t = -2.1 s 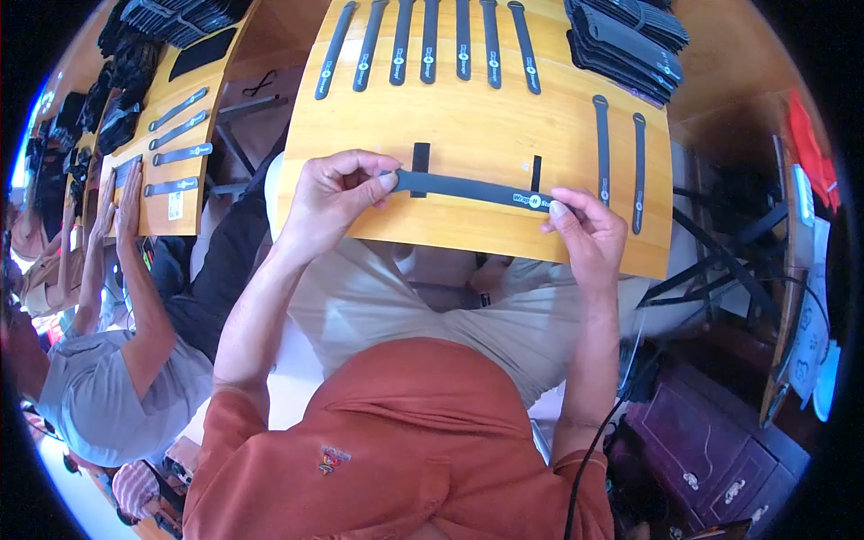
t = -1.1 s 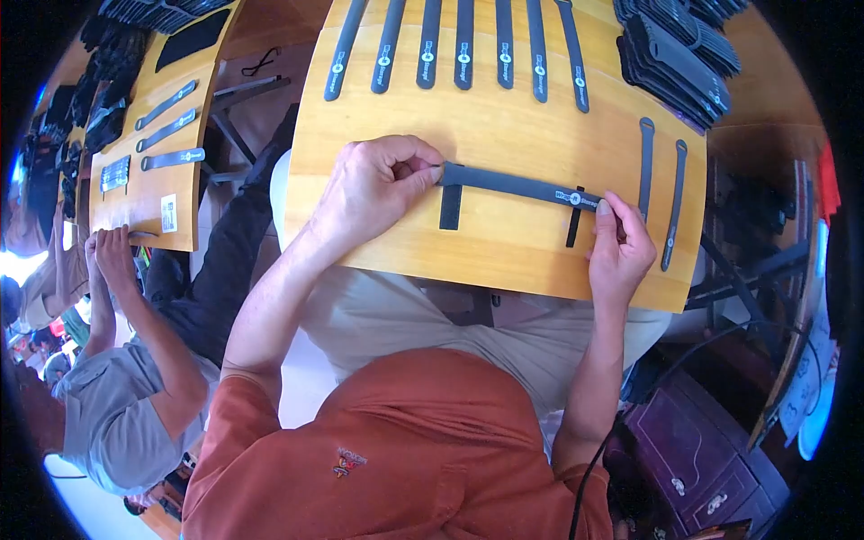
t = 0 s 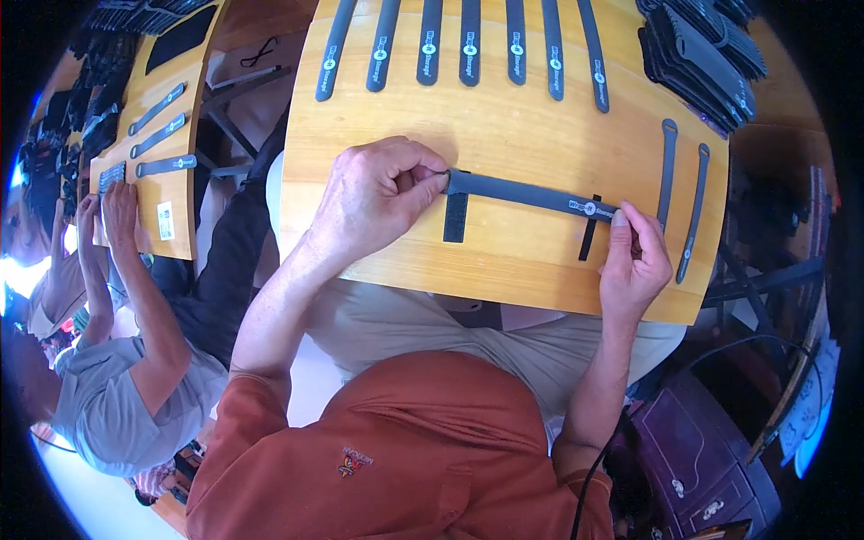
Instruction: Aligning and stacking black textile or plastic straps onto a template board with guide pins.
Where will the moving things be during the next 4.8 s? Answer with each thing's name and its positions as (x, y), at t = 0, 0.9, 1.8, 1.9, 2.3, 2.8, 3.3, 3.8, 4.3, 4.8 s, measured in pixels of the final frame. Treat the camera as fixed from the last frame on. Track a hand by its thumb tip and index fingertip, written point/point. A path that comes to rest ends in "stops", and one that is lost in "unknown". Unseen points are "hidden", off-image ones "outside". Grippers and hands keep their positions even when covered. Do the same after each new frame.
dark grey logo strap: (668, 173) (668, 173) (668, 173) (668, 173) (668, 173) (668, 173) (668, 173) (668, 173) (639, 222) (602, 325)
left hand: (439, 183)/(436, 173) (437, 184)/(435, 173) (436, 179)/(436, 169) (439, 179)/(437, 167) (463, 177)/(437, 166) (461, 173)/(434, 161) (476, 230)/(483, 174) (440, 225)/(444, 163) (462, 293)/(472, 271) (605, 351)/(606, 343)
right hand: (618, 215)/(620, 205) (617, 214)/(620, 203) (612, 211)/(614, 200) (611, 210)/(614, 199) (611, 212)/(617, 202) (541, 233)/(580, 191) (544, 226)/(581, 186) (557, 232)/(591, 196) (605, 311)/(629, 296) (564, 378)/(568, 378)

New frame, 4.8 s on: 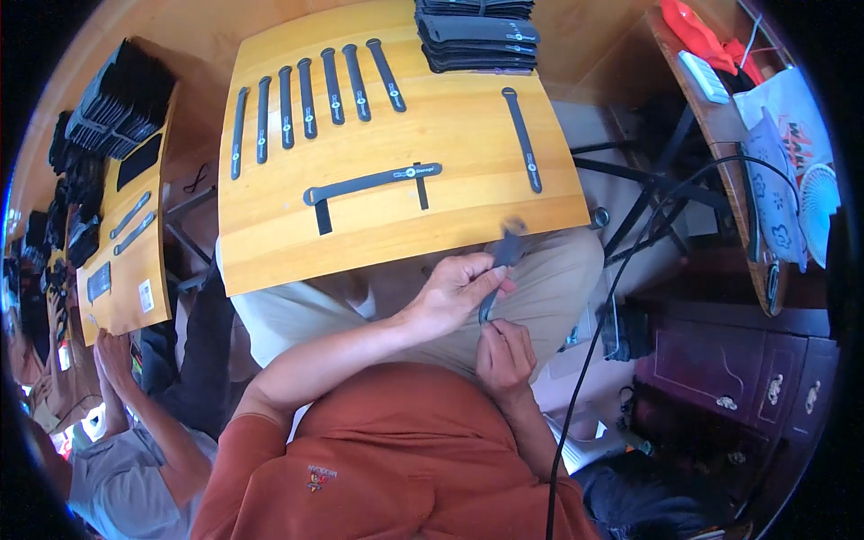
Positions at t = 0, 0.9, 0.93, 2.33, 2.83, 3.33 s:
dark grey logo strap: (501, 267) (389, 206) stops
left hand: (502, 277)/(509, 277) (317, 219)/(319, 214) (316, 217)/(319, 211) stops
right hand: (491, 328)/(489, 322) (454, 196)/(453, 182) (454, 192)/(453, 179) (456, 172)/(456, 167) stops

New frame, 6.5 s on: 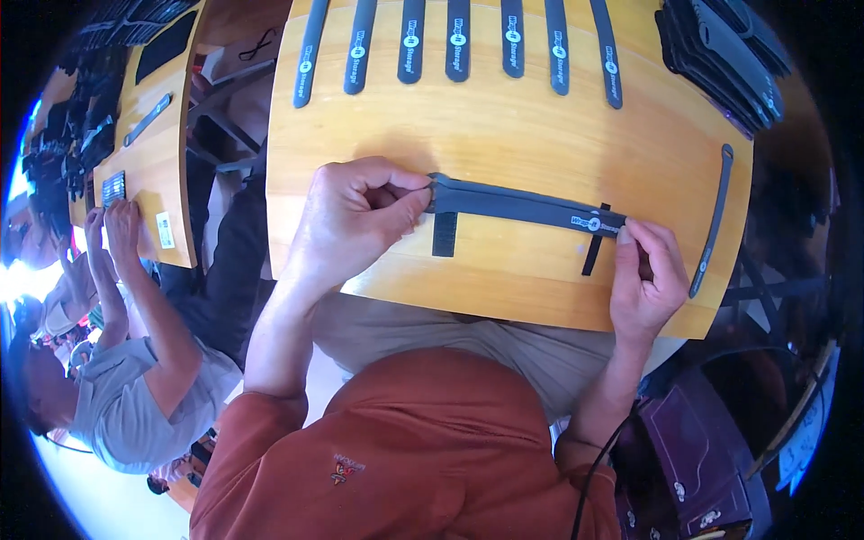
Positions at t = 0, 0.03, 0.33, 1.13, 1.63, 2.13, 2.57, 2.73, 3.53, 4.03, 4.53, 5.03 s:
dark grey logo strap: (527, 208) (526, 208) (525, 206) (525, 208) (524, 206) (512, 194) (543, 197) (556, 203) (527, 194) stops
dark grey logo strap: (717, 220) (717, 220) (717, 220) (717, 220) (717, 220) (717, 220) (717, 220) (717, 220) (717, 213) (668, 299) (534, 386) (514, 347)
left hand: (424, 197)/(423, 190) (425, 197)/(425, 190) (425, 199)/(426, 190) (417, 196)/(418, 187) (419, 194)/(420, 185) (426, 183)/(425, 175) (424, 189)/(423, 174) (437, 206)/(440, 166) (440, 237)/(439, 162) (434, 227)/(424, 167) (521, 354)/(539, 329) (454, 311)/(467, 294)
right hand: (625, 230)/(627, 220) (625, 231)/(628, 220) (624, 230)/(627, 219) (618, 233)/(621, 222) (615, 233)/(619, 222) (523, 237)/(539, 197) (463, 240)/(483, 184) (467, 239)/(487, 186) (677, 242)/(703, 227) (633, 327)/(653, 317) (549, 380)/(552, 383) (561, 349)/(564, 335)

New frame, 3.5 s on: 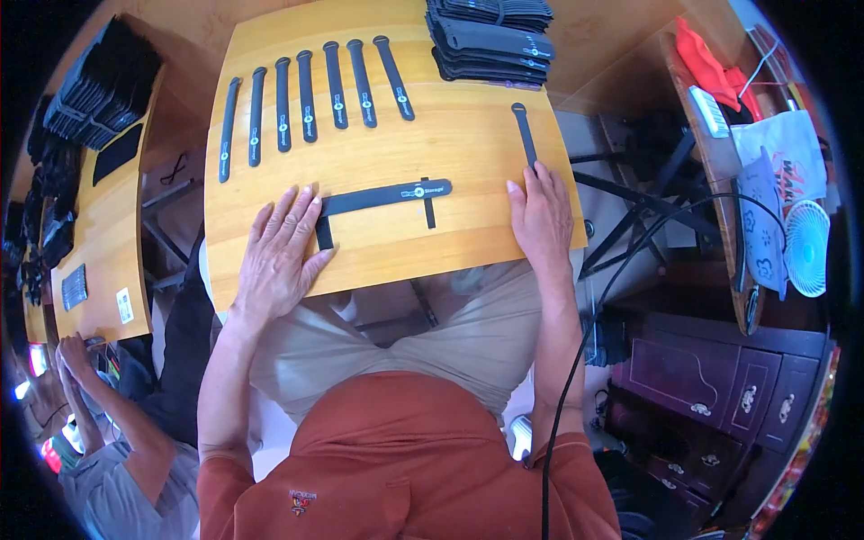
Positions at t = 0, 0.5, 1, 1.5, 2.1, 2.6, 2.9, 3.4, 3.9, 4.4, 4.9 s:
dark grey logo strap: (529, 148) (531, 232) (427, 314) (394, 287) (379, 220) (371, 205) (374, 205) stops
left hand: (328, 250)/(314, 198) (322, 243)/(306, 204) (402, 290)/(415, 278) (344, 281)/(351, 268) (315, 236)/(313, 228) (303, 221)/(305, 221) (305, 223)/(306, 223) stops
right hand: (512, 187)/(530, 168) (522, 273)/(532, 255) (457, 331)/(452, 322) (448, 295)/(442, 280) (455, 213)/(457, 203) (453, 191)/(450, 182) (455, 189)/(452, 180) (460, 195)/(456, 186) (458, 197)/(457, 189) stops

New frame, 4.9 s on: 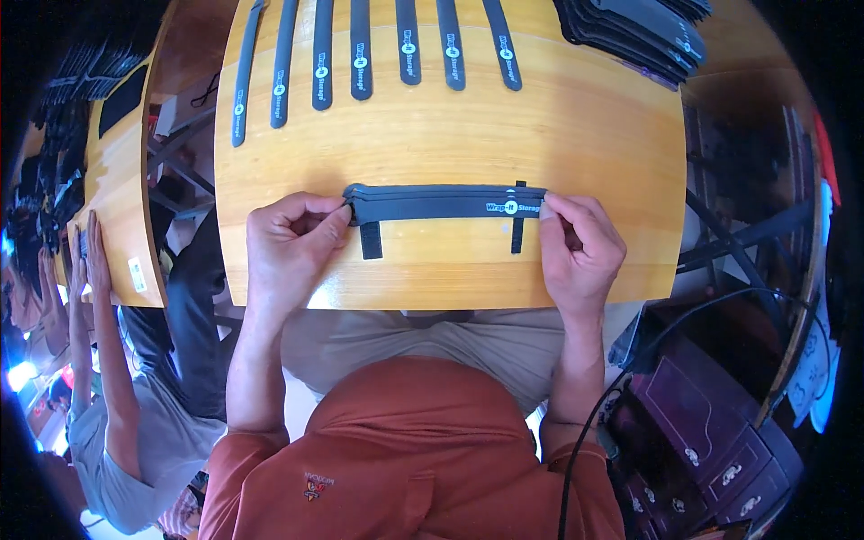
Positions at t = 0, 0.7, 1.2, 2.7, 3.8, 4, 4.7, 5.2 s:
dark grey logo strap: (445, 208) (437, 209) (435, 211) (451, 220) (451, 232) stops
dark grey logo strap: (502, 35) (502, 35) (502, 35) (502, 35) (502, 35) (497, 19) (511, 29) (530, 34)
dark grey logo strap: (451, 36) (451, 36) (451, 36) (451, 36) (451, 36) (451, 36) (456, 49) (446, 85)
left hand: (346, 211)/(346, 211) (350, 209)/(350, 205) (352, 210)/(351, 205) (351, 199)/(350, 197) (349, 227)/(352, 202) (363, 242)/(363, 209) stops
right hand: (548, 210)/(549, 199) (552, 207)/(550, 195) (553, 207)/(550, 195) (363, 252)/(358, 203) (500, 166)/(515, 130) (505, 76)/(516, 57) (539, 99)/(541, 94) (579, 77)/(578, 68)

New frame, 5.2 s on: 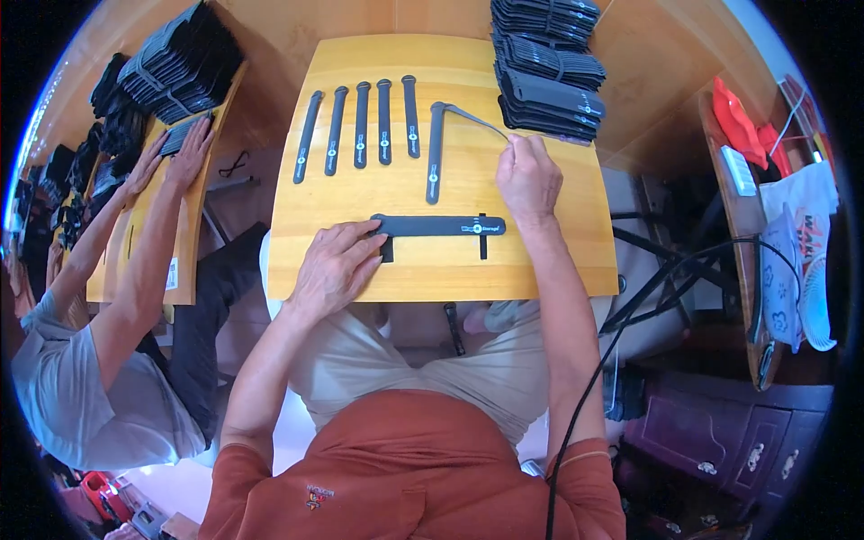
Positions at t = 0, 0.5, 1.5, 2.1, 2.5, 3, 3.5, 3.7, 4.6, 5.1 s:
dark grey logo strap: (479, 121) (524, 96) (611, 239) (602, 271) (589, 303) (509, 297) (454, 255) (441, 241) (425, 225) (426, 222)
dark grey logo strap: (436, 153) (454, 151) (462, 167) (487, 166) stops
left hand: (376, 260)/(380, 239) (420, 181)/(404, 162) (501, 149)/(491, 156) (572, 213)/(557, 202) (540, 312)/(534, 302) (435, 299)/(429, 302) (376, 256)/(380, 249) (368, 245)/(371, 236) stops
right hand: (513, 146)/(512, 141) (570, 126)/(569, 117) (628, 262)/(632, 256) (610, 284)/(617, 281) (588, 297)/(599, 295) (548, 295)/(553, 288) (509, 261)/(508, 249) (504, 251)/(502, 237) (510, 235)/(510, 229) (510, 235)/(510, 229)

